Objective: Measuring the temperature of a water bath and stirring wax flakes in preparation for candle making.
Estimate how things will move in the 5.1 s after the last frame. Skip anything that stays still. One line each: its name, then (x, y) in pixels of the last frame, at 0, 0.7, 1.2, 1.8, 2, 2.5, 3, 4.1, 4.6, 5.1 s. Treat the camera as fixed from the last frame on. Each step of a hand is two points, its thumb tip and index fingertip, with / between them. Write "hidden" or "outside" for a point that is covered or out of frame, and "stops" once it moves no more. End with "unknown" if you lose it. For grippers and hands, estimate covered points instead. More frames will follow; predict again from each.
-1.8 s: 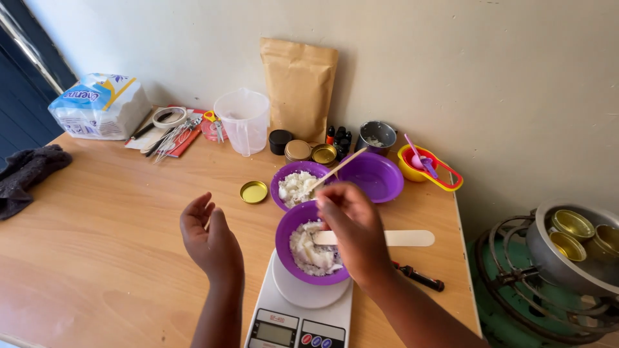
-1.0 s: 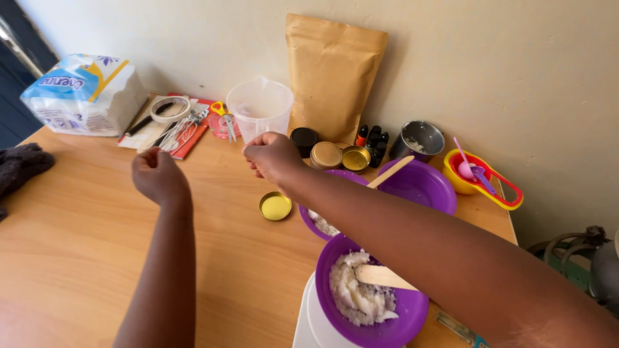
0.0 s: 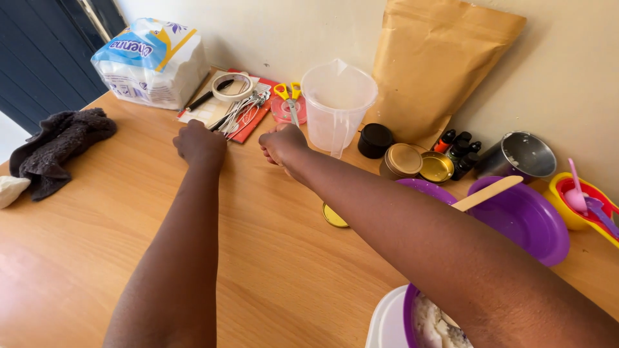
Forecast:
flat wooden stirring stick: hidden hidden hidden (224, 112) (223, 109) (217, 150) (304, 195) outside outside outside
left hand: (215, 134)/(201, 130) (202, 126)/(207, 122) (215, 119)/(207, 123) (224, 127)/(212, 126) (220, 126)/(214, 128) (204, 174)/(198, 178) (289, 235)/(280, 238) outside outside outside
right hand: (262, 143)/(263, 145) (261, 144)/(262, 145) (262, 147)/(263, 148) (266, 150)/(267, 152) (266, 155)/(267, 157) (286, 178)/(289, 179) (399, 260)/(394, 251) unknown

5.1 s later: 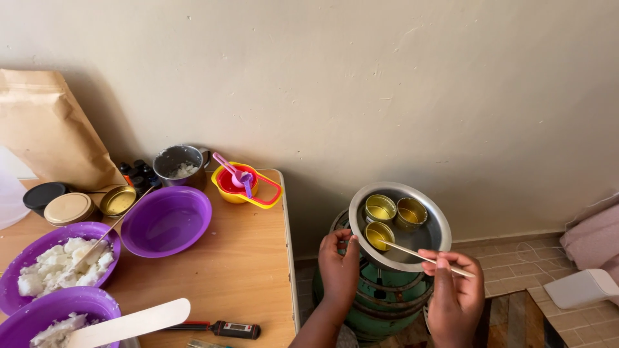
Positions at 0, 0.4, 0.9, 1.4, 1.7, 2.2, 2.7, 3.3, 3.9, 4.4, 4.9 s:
flat wooden stirring stick: (426, 258) (426, 263) (420, 263) (414, 258) (410, 256) (424, 252) (424, 259) (423, 256) (432, 255) (429, 257) (435, 258)
small gold metal tin: (379, 236) (390, 243) (384, 242) (381, 240) (380, 238) (380, 234) (388, 241) (391, 239) (389, 237) (389, 240) (395, 249)
right hand: (443, 261)/(441, 258) (440, 266)/(438, 263) (432, 264)/(430, 262) (425, 260)/(421, 259) (423, 258)/(419, 258) (439, 256)/(430, 253) (428, 259)/(422, 258) (434, 259)/(429, 255) (447, 257)/(443, 257) (445, 258)/(440, 261) (448, 258)/(447, 259)

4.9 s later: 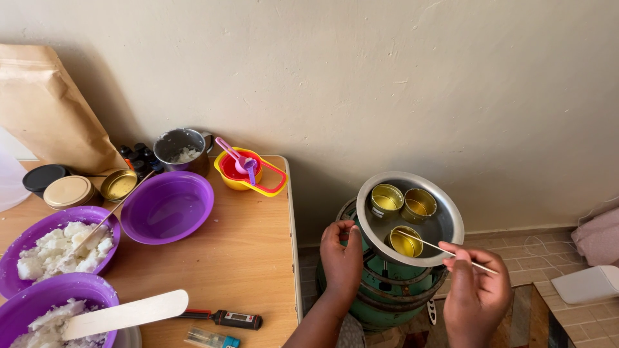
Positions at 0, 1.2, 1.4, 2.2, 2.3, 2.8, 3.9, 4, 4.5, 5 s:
flat wooden stirring stick: (447, 252) (449, 258) (447, 260) (454, 245) (452, 232) (420, 217) (427, 217) (425, 215) (420, 223) (420, 225)
small gold metal tin: (405, 243) (406, 236) (407, 235) (410, 231) (415, 235) stops
right hand: (460, 253)/(459, 254) (462, 262)/(459, 264) (457, 261)/(452, 264) (470, 250)/(470, 250) (465, 238)/(467, 238) (431, 211)/(429, 213) (441, 216)/(440, 215) (439, 214)/(437, 214) (431, 218)/(428, 221) (429, 222)/(427, 222)

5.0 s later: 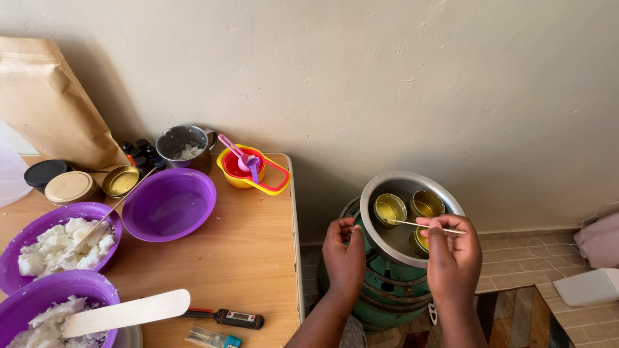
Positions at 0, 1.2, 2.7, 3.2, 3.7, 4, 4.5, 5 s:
flat wooden stirring stick: (426, 226) (454, 228) (449, 233) (451, 253) (451, 251) (450, 257) (437, 258) (442, 269)
small gold metal tin: (390, 209) (397, 227) (397, 227) (405, 237) (411, 234) (410, 230) (409, 233) (420, 239)
small gold metal tin: (427, 204) (422, 204) (405, 204) (396, 202) stops
right hand: (435, 224)/(433, 224) (462, 232)/(466, 230) (465, 236)/(464, 234) (466, 256)/(464, 255) (467, 257)/(465, 255) (464, 260)/(460, 258) (445, 261)/(441, 259) (446, 273)/(441, 267)

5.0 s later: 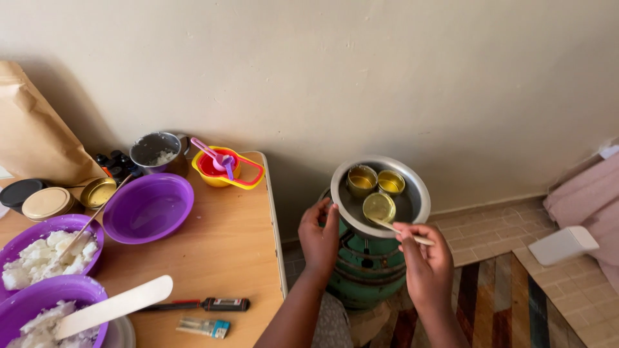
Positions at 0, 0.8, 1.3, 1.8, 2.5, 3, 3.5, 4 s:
flat wooden stirring stick: (401, 232) (422, 228) (406, 229) (411, 228) (400, 227) (394, 231) (395, 233) (407, 232)
small gold metal tin: (379, 208) (383, 216) (381, 211) (386, 215) (376, 208) (377, 213) (378, 216) (384, 223)
left hand: (332, 206)/(328, 198) (335, 217)/(325, 206) (345, 215)/(327, 201) (350, 217)/(329, 200) (349, 216)/(327, 199) (356, 222)/(329, 199) (354, 225)/(328, 203) (357, 228)/(332, 204)
right hand: (404, 234)/(400, 230) (443, 233)/(441, 226) (427, 235)/(414, 224) (431, 231)/(417, 223) (406, 230)/(397, 221) (395, 236)/(389, 228) (394, 237)/(389, 229) (416, 237)/(416, 229)

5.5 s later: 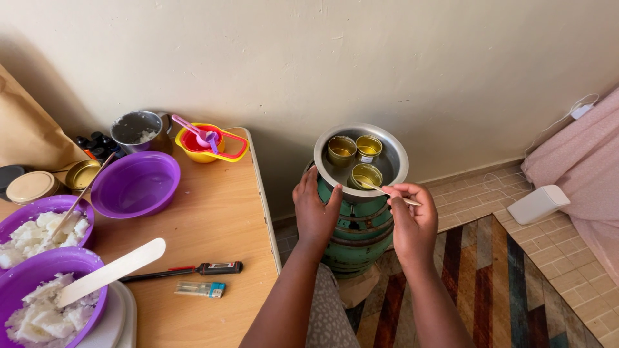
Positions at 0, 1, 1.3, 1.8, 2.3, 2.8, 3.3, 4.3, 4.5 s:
right hand: (392, 196)/(394, 189) (385, 195)/(386, 188) (387, 197)/(388, 189) (393, 194)/(394, 187) (384, 195)/(387, 188) (384, 194)/(383, 189) (382, 193)/(376, 188) (401, 189)/(396, 186) (399, 190)/(393, 186)

